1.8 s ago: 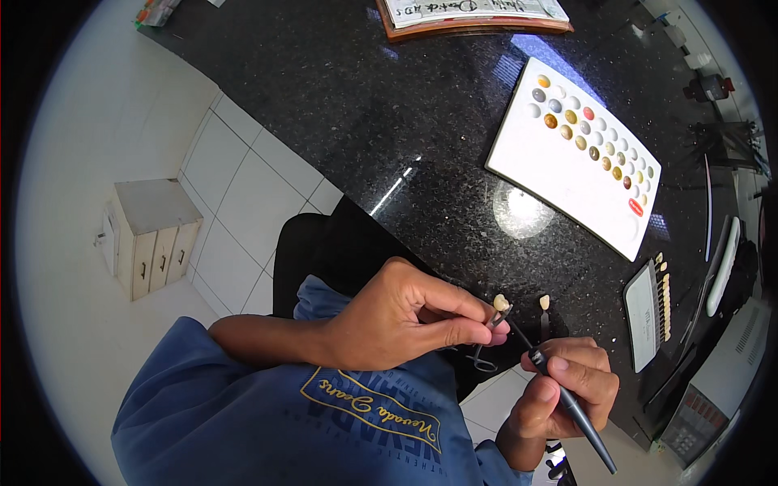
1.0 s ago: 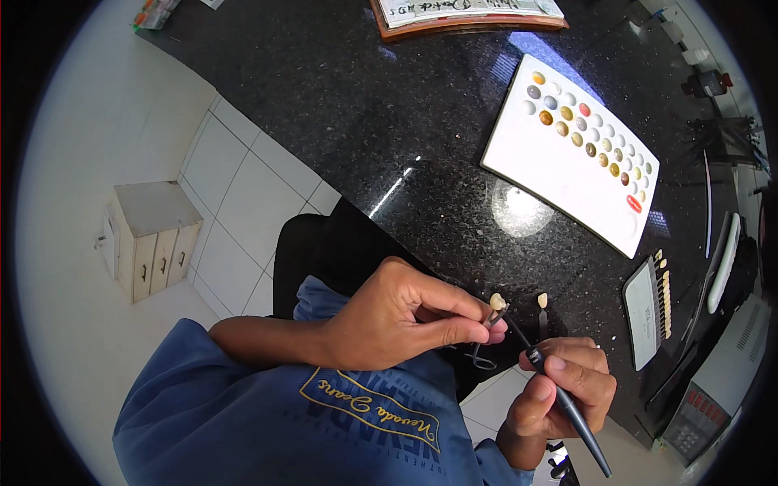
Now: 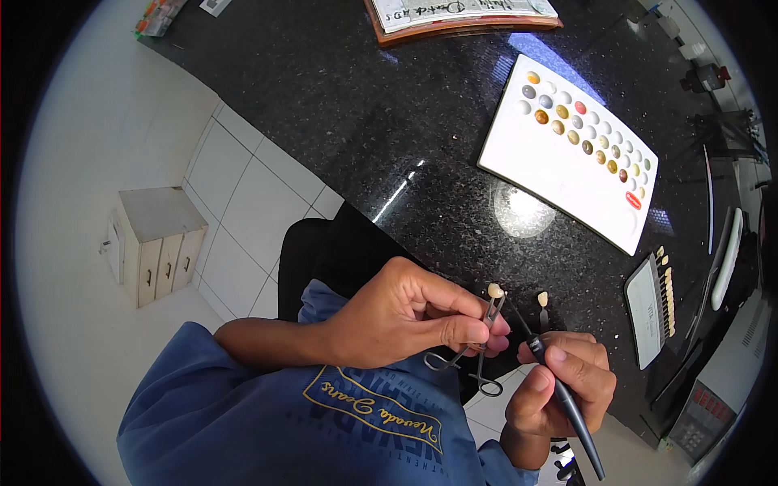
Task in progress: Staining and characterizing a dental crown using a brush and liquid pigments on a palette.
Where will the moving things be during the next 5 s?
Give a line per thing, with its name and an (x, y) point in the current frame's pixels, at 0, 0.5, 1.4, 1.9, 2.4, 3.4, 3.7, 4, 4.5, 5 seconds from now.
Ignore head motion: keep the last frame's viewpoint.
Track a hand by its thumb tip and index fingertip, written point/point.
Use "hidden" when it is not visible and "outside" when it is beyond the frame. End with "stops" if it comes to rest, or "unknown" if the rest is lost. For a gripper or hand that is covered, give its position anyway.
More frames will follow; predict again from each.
dark-handled fine brush: (557, 384) (552, 389) (551, 397) (550, 399) (550, 400) (675, 314) (674, 312) (591, 401) (563, 395) (626, 394)
steel locking forceps: (479, 338) (478, 340) (476, 346) (473, 349) (474, 350) (438, 322) stops
ivory dental crown: (495, 292) (494, 294) (494, 304) (492, 311) (493, 311) (489, 332) (497, 326) stops
left hand: (482, 334)/(487, 340) (480, 337)/(490, 334) (485, 346)/(496, 332) (480, 344)/(494, 332) (481, 346)/(493, 330) (469, 330)/(484, 311) (472, 332)/(482, 310) (472, 332)/(481, 313) stops
right hand: (533, 365)/(557, 351) (515, 367)/(547, 353) (511, 376)/(543, 368) (511, 377)/(542, 368) (516, 385)/(543, 373) (662, 278)/(666, 271) (666, 283)/(669, 274) (586, 397)/(601, 375) (538, 382)/(556, 368) (622, 384)/(632, 360)

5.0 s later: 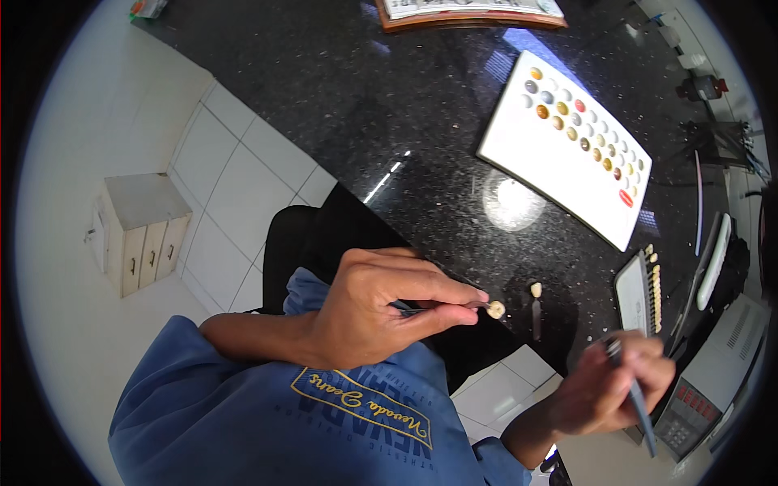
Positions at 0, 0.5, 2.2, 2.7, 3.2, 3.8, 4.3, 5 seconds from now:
dark-handled fine brush: (628, 379) (676, 297) (564, 383) (560, 384) (556, 383) (677, 311) (664, 362) (553, 381)
steel locking forceps: (438, 305) (456, 301) (442, 298) (442, 299) (440, 300) (426, 299) (432, 301) (432, 302)
ivory dental crown: (496, 310) (489, 311) (493, 306) (493, 307) (492, 308) (465, 302) (477, 305) (483, 304)
left hand: (470, 319)/(475, 298) (460, 312)/(465, 291) (461, 312)/(467, 286) (459, 313)/(468, 287) (459, 312)/(468, 287) (454, 303)/(466, 286) (463, 310)/(470, 290) (463, 313)/(473, 286)
right hand: (626, 369)/(633, 346) (661, 262)/(662, 258) (537, 376)/(560, 356) (536, 379)/(558, 357) (528, 369)/(554, 352) (662, 273)/(665, 269) (660, 344)/(660, 322) (518, 365)/(537, 355)

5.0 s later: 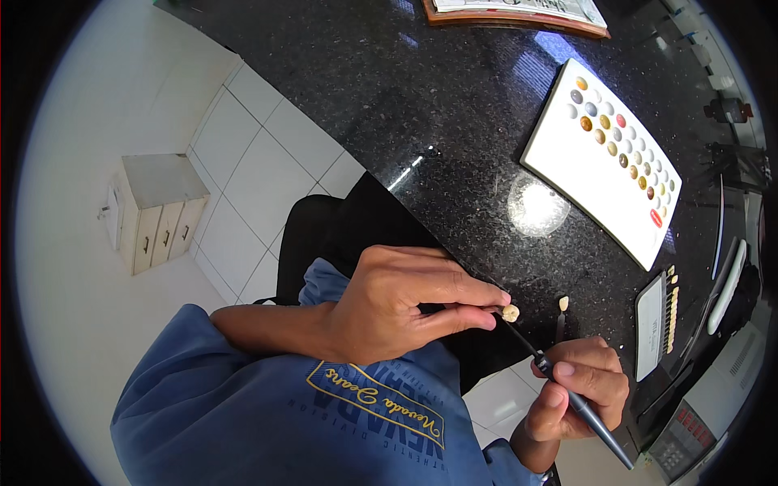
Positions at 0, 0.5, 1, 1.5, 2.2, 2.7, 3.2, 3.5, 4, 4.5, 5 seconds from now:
dark-handled fine brush: (571, 396) (573, 396) (573, 391) (571, 390) (575, 392) (696, 359) (687, 328) (690, 347) (591, 390) stops
steel locking forceps: (459, 307) (460, 306) (460, 304) (460, 303) (463, 304) (483, 350) (496, 378) (492, 376) (495, 375) (498, 378) (493, 374)
ivory dental crown: (511, 313) (513, 312) (511, 308) (510, 307) (511, 307) (514, 300) (531, 293) (535, 291) stops
left hand: (489, 321)/(502, 295) (489, 322)/(503, 296) (488, 318)/(502, 292) (488, 319)/(503, 290) (490, 319)/(505, 290) (492, 332)/(503, 323) (510, 330)/(514, 341) (512, 321)/(517, 341) (516, 318)/(520, 338) (516, 324)/(520, 341) (511, 319)/(520, 345)
right hand: (540, 378)/(559, 369) (541, 375)/(561, 366) (539, 372)/(561, 363) (545, 373)/(567, 357) (543, 371)/(565, 363) (690, 322)/(694, 313) (677, 288)/(679, 284) (687, 315)/(690, 308) (575, 385)/(595, 363) (568, 378)/(589, 358) (571, 378)/(592, 357)

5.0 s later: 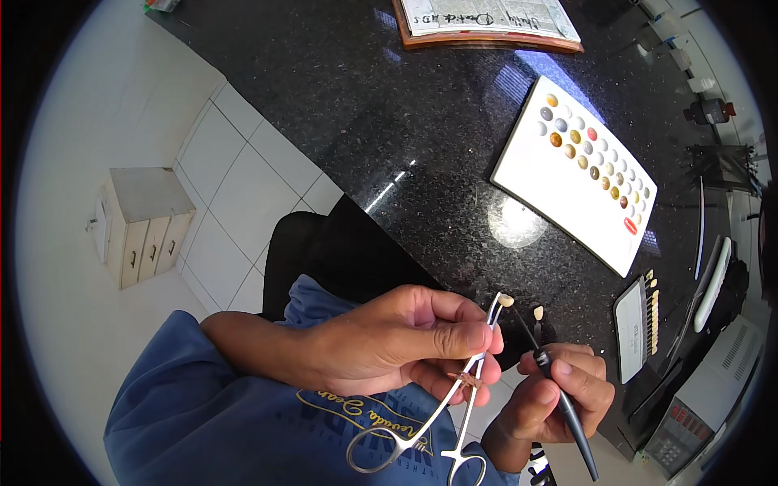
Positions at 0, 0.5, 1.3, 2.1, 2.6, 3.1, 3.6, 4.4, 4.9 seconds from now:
dark-handled fine brush: (562, 394) (565, 397) (675, 373) (563, 392) (564, 392) (558, 396) (557, 397) (560, 397) (555, 403)
steel locking forceps: (464, 379) (461, 377) (471, 386) (472, 382) (476, 386) (479, 388) (481, 391) (481, 388) (466, 376)
left hand: (478, 327)/(490, 352) (480, 318)/(489, 344) (484, 340)/(490, 349) (485, 332)/(500, 352) (486, 343)/(496, 350) (489, 346)/(498, 351) (492, 348)/(496, 354) (491, 345)/(499, 350) (485, 335)/(502, 343)
right hand: (542, 382)/(563, 361) (560, 400)/(577, 376) (672, 346)/(675, 336) (541, 381)/(564, 361) (542, 381)/(564, 362) (540, 384)/(564, 363) stops

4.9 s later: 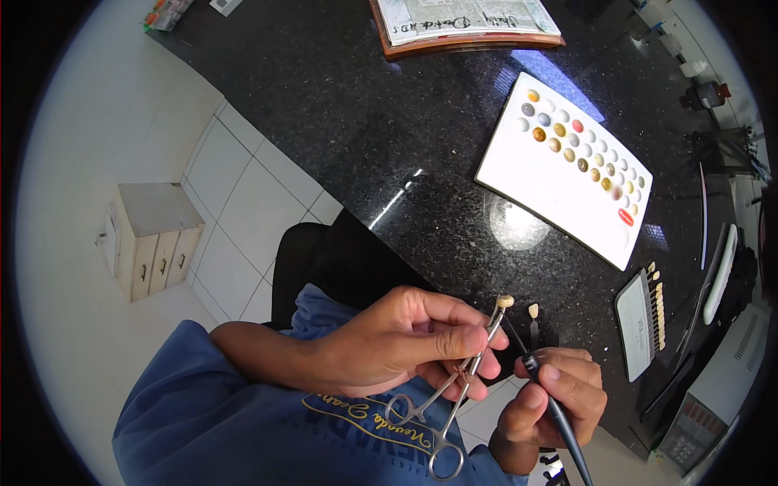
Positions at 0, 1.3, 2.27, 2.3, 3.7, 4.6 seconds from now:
dark-handled fine brush: (550, 401) (575, 404) (562, 402) (561, 401) (560, 372) (538, 472)
steel locking forceps: (461, 375) (472, 365) (478, 362) (479, 362) (461, 346) (535, 420)
ivory dental crown: (504, 301) (486, 324) (497, 309) (497, 305) (470, 328) (519, 408)
single tooth shade tab: (534, 326) (534, 326) (534, 326) (534, 326) (533, 313) (519, 437)
left hand: (478, 334)/(497, 342) (471, 368)/(477, 353) (482, 356)/(485, 345) (481, 355)/(487, 345) (460, 350)/(469, 336) (526, 421)/(535, 417)
right hand: (529, 384)/(556, 366) (567, 402)/(588, 379) (542, 395)/(565, 378) (545, 394)/(567, 376) (549, 341)/(560, 343) (531, 451)/(543, 449)

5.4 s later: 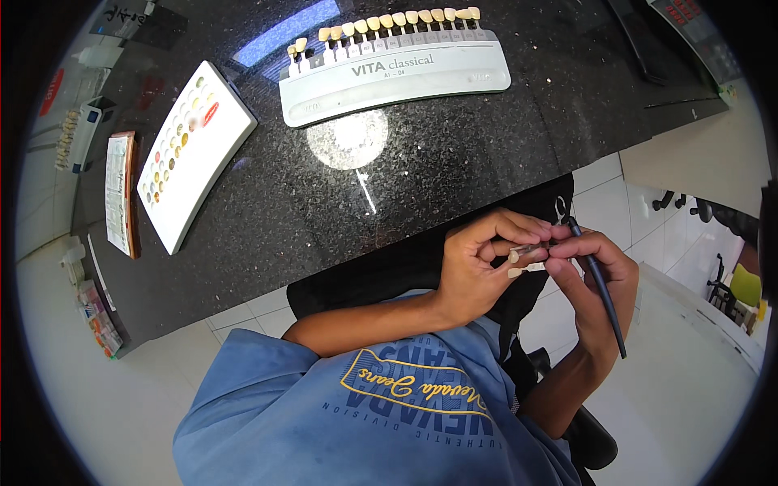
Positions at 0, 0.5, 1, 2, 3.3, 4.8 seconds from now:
dark-handled fine brush: (597, 275) (598, 275) (598, 277) (573, 336) (117, 93) (128, 110)
steel locking forceps: (539, 245) (539, 247) (537, 252) (488, 303) (260, 341) (262, 349)
ivory dental crown: (513, 255) (514, 258) (513, 264) (457, 321) (268, 331) (267, 342)
single tooth shade tab: (530, 269) (531, 270) (530, 275) (478, 333) (260, 210) (260, 210)
left hand: (539, 258)/(534, 240) (541, 262)/(534, 243) (541, 267)/(533, 249) (501, 318)/(481, 305) (271, 322)/(257, 310) (273, 333)/(258, 312)
right hand: (553, 262)/(556, 250) (555, 262)/(559, 252) (553, 267)/(559, 255) (512, 330)/(520, 314) (130, 114)/(139, 114) (148, 139)/(151, 137)

